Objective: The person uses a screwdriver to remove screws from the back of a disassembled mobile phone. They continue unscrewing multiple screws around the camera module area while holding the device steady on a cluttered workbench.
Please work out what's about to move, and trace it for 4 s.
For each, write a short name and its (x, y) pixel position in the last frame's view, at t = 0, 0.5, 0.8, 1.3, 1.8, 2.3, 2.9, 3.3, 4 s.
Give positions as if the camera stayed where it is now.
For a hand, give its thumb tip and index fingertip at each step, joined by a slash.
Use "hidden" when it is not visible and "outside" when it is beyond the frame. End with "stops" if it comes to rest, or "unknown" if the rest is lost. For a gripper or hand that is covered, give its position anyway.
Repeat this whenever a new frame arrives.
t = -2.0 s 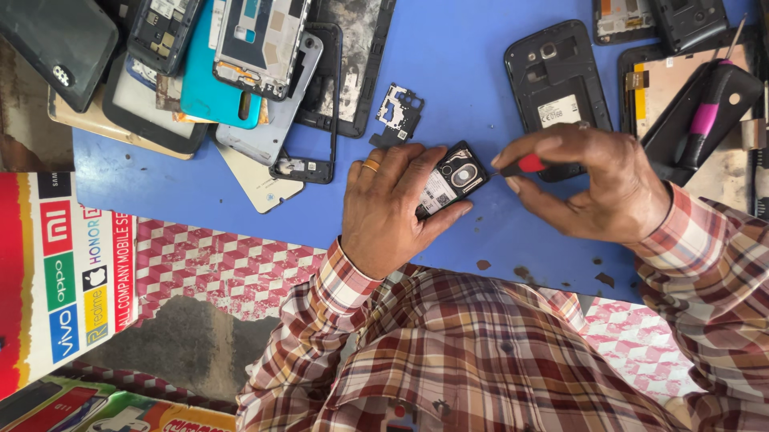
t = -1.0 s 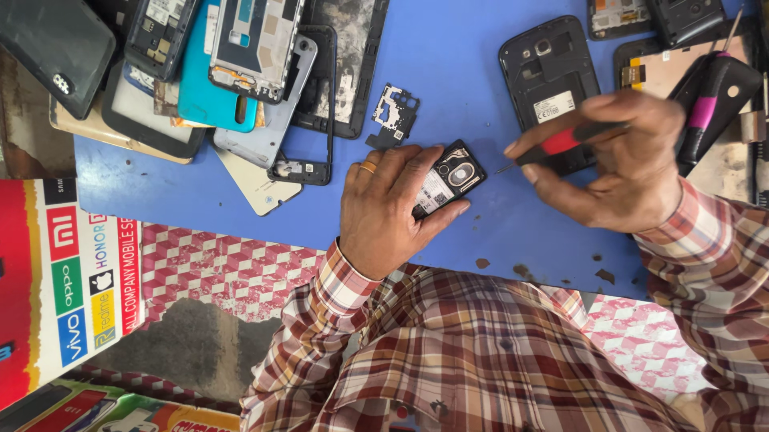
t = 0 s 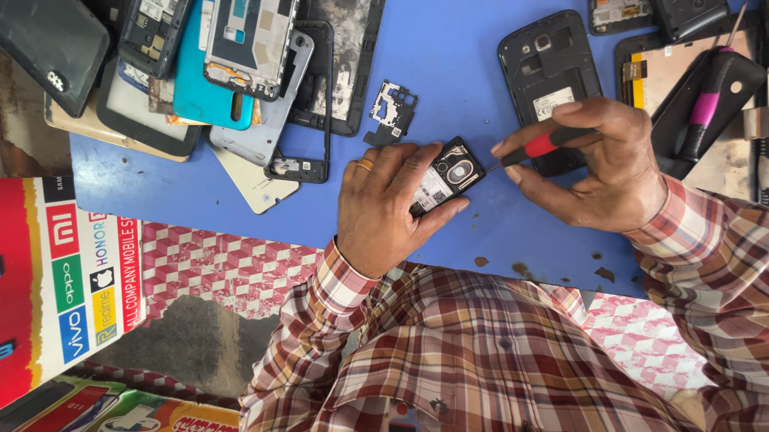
red and black screwdriver: (541, 146) (536, 147) (539, 141) (522, 168) (520, 166) (524, 164) (564, 135) (545, 146) (529, 158)
right hand: (517, 174)/(555, 109) (516, 175)/(545, 116) (521, 175)/(556, 106) (499, 184)/(517, 147) (497, 187)/(510, 149) (496, 182)/(516, 134) (532, 156)/(595, 90) (516, 167)/(564, 103) (511, 179)/(529, 129)

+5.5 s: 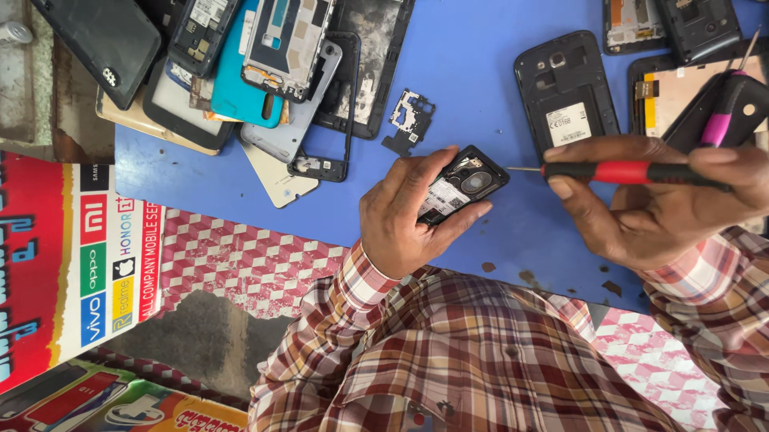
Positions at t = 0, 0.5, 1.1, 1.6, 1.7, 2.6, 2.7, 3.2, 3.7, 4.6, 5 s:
small black phone with open back: (449, 194) (441, 187) (488, 208) (488, 216) (488, 217) (488, 232) (489, 233) (489, 234) (489, 230) (504, 211) (507, 205)
red and black screwdriver: (621, 172) (631, 173) (573, 136) (543, 147) (541, 147) (534, 159) (532, 160) (528, 161) (531, 159) (549, 138) (553, 131)
left hand: (488, 207)/(453, 148) (462, 184)/(437, 147) (493, 195)/(474, 164) (495, 197)/(478, 167) (495, 197)/(478, 167) (500, 201)/(490, 186) (501, 203)/(487, 189) (502, 205)/(482, 192) (502, 202)/(488, 184) (493, 187)/(499, 173) (477, 176)/(499, 149)
right hand: (593, 194)/(606, 145) (583, 182)/(589, 154) (549, 182)/(542, 159) (528, 197)/(524, 177) (527, 197)/(523, 178) (527, 206)/(516, 188) (527, 206)/(515, 188) (522, 208)/(517, 187) (523, 213)/(511, 188) (532, 194)/(533, 174) (544, 175)/(531, 164)

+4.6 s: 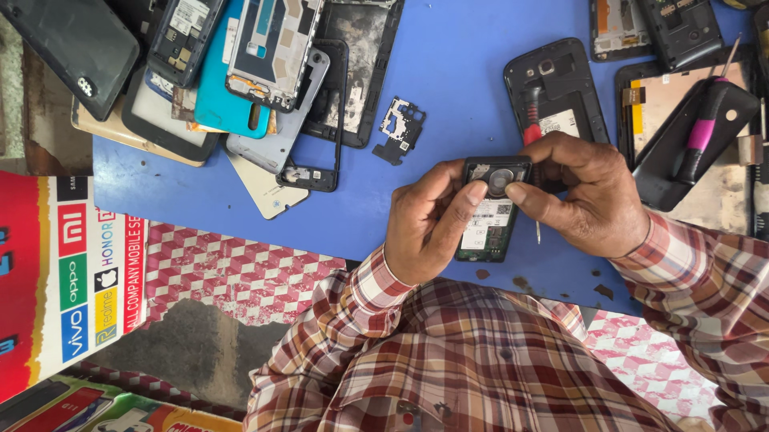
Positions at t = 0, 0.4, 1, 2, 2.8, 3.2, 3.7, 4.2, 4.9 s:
small black phone with open back: (490, 210) (493, 204) (493, 201) (469, 218) (457, 184) stops
red and black screwdriver: (532, 137) (535, 130) (536, 129) (592, 117) (564, 129) (556, 139) (548, 159) (547, 163) (544, 171)
left hand: (478, 186)/(484, 172) (463, 176)/(484, 148) (487, 194)/(488, 165) (475, 203)/(476, 152) (489, 205)/(488, 172) stops
right hand: (517, 193)/(517, 173) (529, 174)/(516, 163) (530, 175)/(518, 163) (579, 139)/(593, 96) (545, 157)/(605, 69) (538, 164)/(593, 85) (535, 184)/(563, 126) (529, 187)/(562, 139) (525, 193)/(560, 149)

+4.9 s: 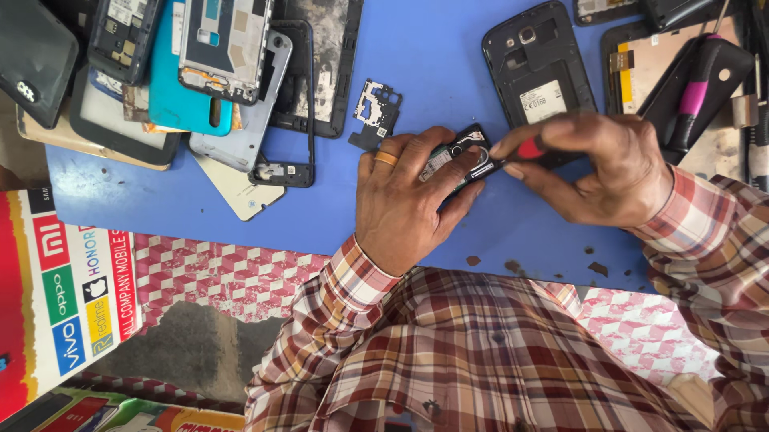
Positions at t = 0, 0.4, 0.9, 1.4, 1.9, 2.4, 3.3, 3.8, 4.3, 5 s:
red and black screwdriver: (531, 148) (540, 128) (530, 133) (533, 136) (536, 125) (532, 137) (546, 116) (532, 132) (529, 143) (515, 160)
left hand: (480, 190)/(474, 153) (479, 187)/(473, 153) (477, 189)/(473, 153) (479, 188)/(474, 154) (478, 189)/(474, 155) (480, 189)/(472, 155) (473, 197)/(462, 165) stops
right hand: (513, 172)/(546, 123) (513, 155)/(564, 79) (515, 165)/(551, 92) (512, 168)/(549, 103) (515, 162)/(561, 76) (513, 168)/(551, 100) (520, 158)/(589, 56) (513, 170)/(560, 79) (507, 180)/(542, 113) (499, 184)/(523, 137)

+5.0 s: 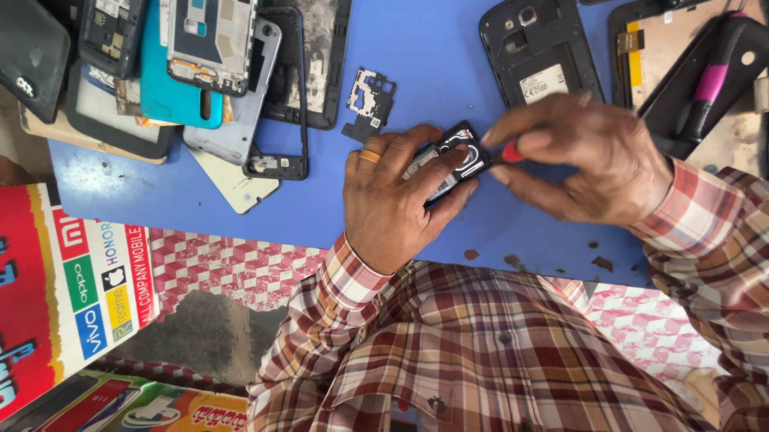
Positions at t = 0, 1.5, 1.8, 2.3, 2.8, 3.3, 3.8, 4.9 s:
red and black screwdriver: (514, 151) (528, 137) (569, 94) (541, 112) (537, 114) (526, 146) (519, 138) (513, 136)
right hand: (499, 176)/(521, 127) (504, 157)/(553, 84) (530, 134)/(629, 31) (514, 150)/(582, 46) (504, 151)/(567, 39) (499, 170)/(528, 111) (504, 164)/(531, 105) (501, 166)/(525, 110)

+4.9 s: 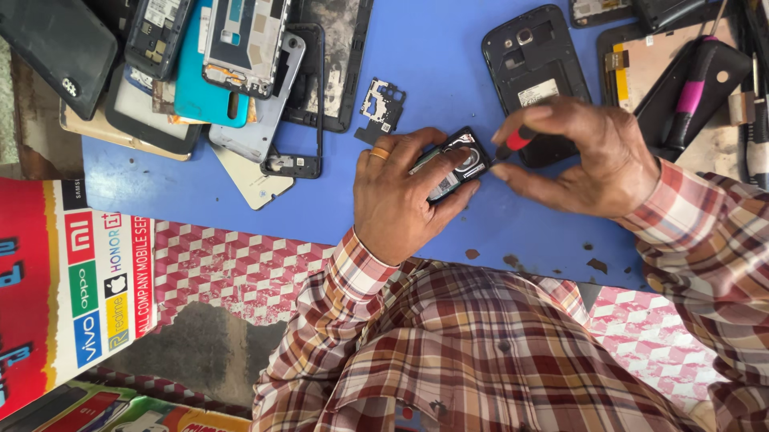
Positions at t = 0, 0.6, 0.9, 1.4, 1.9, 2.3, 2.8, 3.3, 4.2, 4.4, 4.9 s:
small black phone with open back: (436, 172) (437, 171) (437, 171) (437, 171) (437, 171) (407, 147) (425, 168) (438, 162) (445, 173) stops
red and black screwdriver: (518, 139) (545, 112) (516, 114) (533, 158) (534, 106) (515, 71) (511, 156) (567, 139) (636, 135) (607, 180) (580, 194)
left hand: (474, 187)/(463, 156) (317, 187)/(276, 159) (219, 174)/(187, 151) (136, 228)/(119, 202) (228, 257)/(235, 200) (457, 175)/(434, 123) (462, 196)/(441, 144) (465, 175)/(453, 108) (463, 156)/(454, 109) stops
right hand: (506, 169)/(530, 113) (527, 144)/(559, 74) (507, 142)/(539, 66) (516, 173)/(559, 110) (518, 128)/(519, 110) (489, 108)/(492, 98) (501, 177)/(529, 129) (543, 166)/(634, 127) (571, 140)/(682, 85) (546, 159)/(582, 147) (526, 172)/(525, 190)

